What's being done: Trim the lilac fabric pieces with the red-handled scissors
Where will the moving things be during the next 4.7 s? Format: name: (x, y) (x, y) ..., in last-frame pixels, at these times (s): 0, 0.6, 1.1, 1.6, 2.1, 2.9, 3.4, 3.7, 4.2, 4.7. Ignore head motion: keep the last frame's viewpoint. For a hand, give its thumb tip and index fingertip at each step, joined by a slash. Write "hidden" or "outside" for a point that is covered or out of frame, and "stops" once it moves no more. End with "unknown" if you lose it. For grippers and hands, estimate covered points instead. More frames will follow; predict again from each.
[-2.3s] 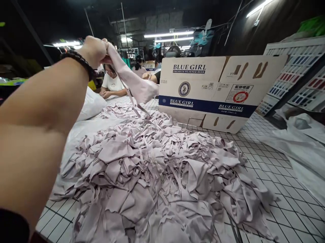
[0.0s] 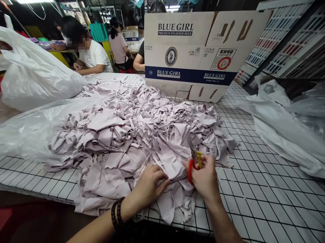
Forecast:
red and yellow handled scissors: (182, 177) (181, 181) (215, 175) (181, 182) (191, 183) (191, 182) (199, 202) (194, 200) stops
lilac fabric piece with straps: (172, 162) (166, 167) (177, 168) (173, 163) stops
left hand: (168, 182)/(167, 182) (168, 187)/(164, 177) (162, 177)/(157, 173) (164, 181)/(159, 173) (180, 189)/(183, 199) (177, 181)/(179, 194) (178, 179)/(179, 194) (176, 181)/(175, 198) (175, 183)/(174, 197) (179, 181)/(176, 197)

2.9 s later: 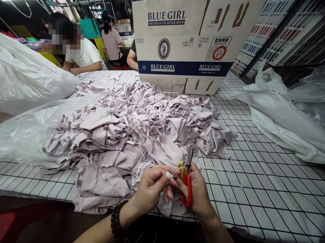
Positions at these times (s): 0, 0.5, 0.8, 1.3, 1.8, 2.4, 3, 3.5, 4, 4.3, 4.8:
red and yellow handled scissors: (187, 175) (196, 194) (190, 193) (189, 193) (189, 192) (204, 184) (202, 184) (193, 168) (182, 166) (199, 183) (197, 186)
lilac fabric piece with straps: (168, 157) (169, 158) (169, 159) (168, 158) (168, 157) (171, 160) (168, 154) (169, 161) (166, 160) (170, 163) (169, 163)
left hand: (172, 175)/(175, 188) (173, 173)/(176, 188) (171, 175)/(171, 192) (171, 177)/(171, 191) (174, 176)/(173, 191) (172, 182)/(175, 186) (153, 137)/(148, 141) (177, 178)/(176, 190) (172, 172)/(176, 187) (171, 170)/(173, 183) (171, 177)/(174, 189)
right hand: (171, 178)/(181, 169) (189, 195)/(202, 194) (186, 194)/(197, 192) (185, 193)/(198, 194) (185, 191)/(200, 195) (189, 180)/(196, 189) (186, 182)/(193, 183) (175, 164)/(185, 162) (168, 167)/(175, 163) (186, 181)/(197, 179) (186, 186)/(197, 182)

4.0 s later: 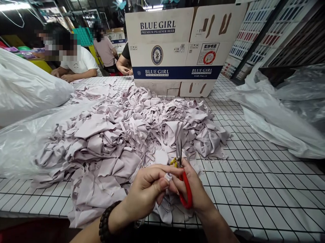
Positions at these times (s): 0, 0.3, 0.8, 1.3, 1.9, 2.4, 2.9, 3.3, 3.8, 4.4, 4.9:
red and yellow handled scissors: (181, 170) (199, 187) (197, 191) (178, 178) (196, 188) (186, 192) (187, 194) (188, 195) (186, 196) stops
lilac fabric piece with straps: (165, 165) (169, 168) (168, 169) (163, 176) (163, 169) stops
left hand: (170, 179)/(175, 194) (170, 176)/(173, 189) (171, 183)/(174, 196) (164, 189)/(168, 205) (157, 178)/(165, 191) (163, 178)/(165, 193) (164, 180)/(164, 194) (164, 181)/(169, 196) (164, 182)/(168, 196) (162, 183)/(167, 198) (162, 185)/(166, 201)
right hand: (167, 172)/(174, 168) (186, 186)/(197, 183) (186, 191)/(197, 186) (159, 182)/(167, 169) (181, 187)/(193, 184) (183, 193)/(192, 190) (186, 196)/(195, 193) (182, 196)/(197, 197) (180, 196)/(196, 198) stops

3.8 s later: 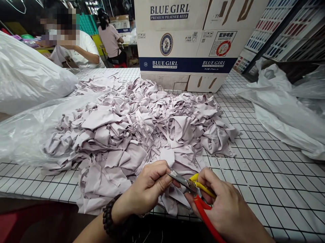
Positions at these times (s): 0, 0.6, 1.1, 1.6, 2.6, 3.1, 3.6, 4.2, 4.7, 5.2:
red and yellow handled scissors: (196, 192) (194, 192) (195, 193) (222, 183) (230, 185) (212, 167) (198, 163) (200, 153) (200, 154) (197, 163)
lilac fabric piece with straps: (174, 163) (174, 164) (175, 164) (176, 166) (125, 104) hidden hidden hidden hidden hidden
lilac fabric piece with straps: hidden hidden hidden hidden hidden (178, 122) (179, 131) (178, 145) (180, 144) (183, 147)
left hand: (176, 176)/(178, 190) (173, 177)/(177, 193) (172, 179)/(176, 196) (172, 177)/(176, 194) (116, 41)/(115, 51) (169, 115)/(169, 110) (167, 144)/(163, 147) (162, 167)/(169, 154) (175, 161)/(177, 173) (190, 174)/(190, 188)
right hand: (188, 191)/(206, 194) (188, 192)/(206, 195) (187, 193)/(206, 195) (203, 181)/(210, 187) (217, 179)/(228, 190) (200, 163)/(211, 175) (188, 161)/(194, 169) (185, 151)/(186, 147) (186, 155)/(184, 151) (184, 168)/(194, 163)

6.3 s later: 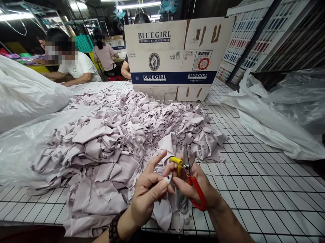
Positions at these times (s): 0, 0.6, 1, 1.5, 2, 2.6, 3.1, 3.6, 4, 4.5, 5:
red and yellow handled scissors: (188, 175) (175, 174) (164, 179) (175, 165) (180, 177) (194, 190) (185, 196) (184, 196) (184, 197) (191, 198) (196, 189)
lilac fabric piece with straps: (168, 154) (163, 153) (159, 156) (160, 160) (163, 163) (165, 165) (168, 165) (166, 165) (166, 165) (166, 167) (171, 180)
left hand: (166, 182)/(172, 193) (154, 181)/(162, 193) (146, 183)/(154, 195) (151, 177)/(165, 182) (153, 179)/(163, 188) (158, 176)/(166, 184) (163, 183)/(168, 193) (163, 183)/(167, 196) (164, 182)/(167, 197) (164, 182)/(168, 195) (169, 197)/(174, 193)
right hand: (170, 180)/(173, 168) (160, 187)/(164, 169) (154, 191)/(158, 174) (161, 168)/(177, 157) (161, 179)/(170, 168) (180, 194)/(192, 187) (179, 198)/(191, 193) (179, 197)/(193, 197) (178, 196)/(194, 198) (179, 194)/(199, 196) (180, 187)/(187, 189)

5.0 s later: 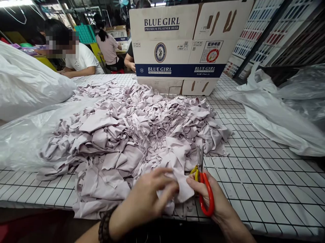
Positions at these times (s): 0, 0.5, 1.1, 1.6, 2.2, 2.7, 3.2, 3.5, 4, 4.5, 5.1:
red and yellow handled scissors: (201, 180) (227, 174) (197, 138) (190, 158) (192, 176) (190, 177) (190, 179) (190, 179) (190, 179) (199, 182) (224, 178)
lilac fabric piece with straps: (177, 170) (191, 170) (178, 158) (173, 166) (172, 174) (171, 177) (170, 177) (171, 177) (171, 177) (176, 174) (180, 169)
left hand: (175, 185)/(180, 182) (166, 145)/(177, 148) (175, 153)/(180, 156) (172, 157)/(176, 167) (171, 160)/(172, 176) (169, 164)/(171, 176) (173, 162)/(173, 177) (173, 163)/(174, 177) (172, 163)/(171, 178) (174, 163)/(173, 177) (184, 187)/(179, 183)
right hand: (185, 177)/(192, 179) (210, 174)/(217, 167) (178, 146)/(182, 137) (172, 158)/(182, 153) (186, 178)/(199, 174) (186, 176)/(197, 174) (185, 178)/(199, 180) (186, 178)/(201, 181) (187, 179)/(202, 182) (186, 178)/(202, 182) (211, 173)/(224, 186)

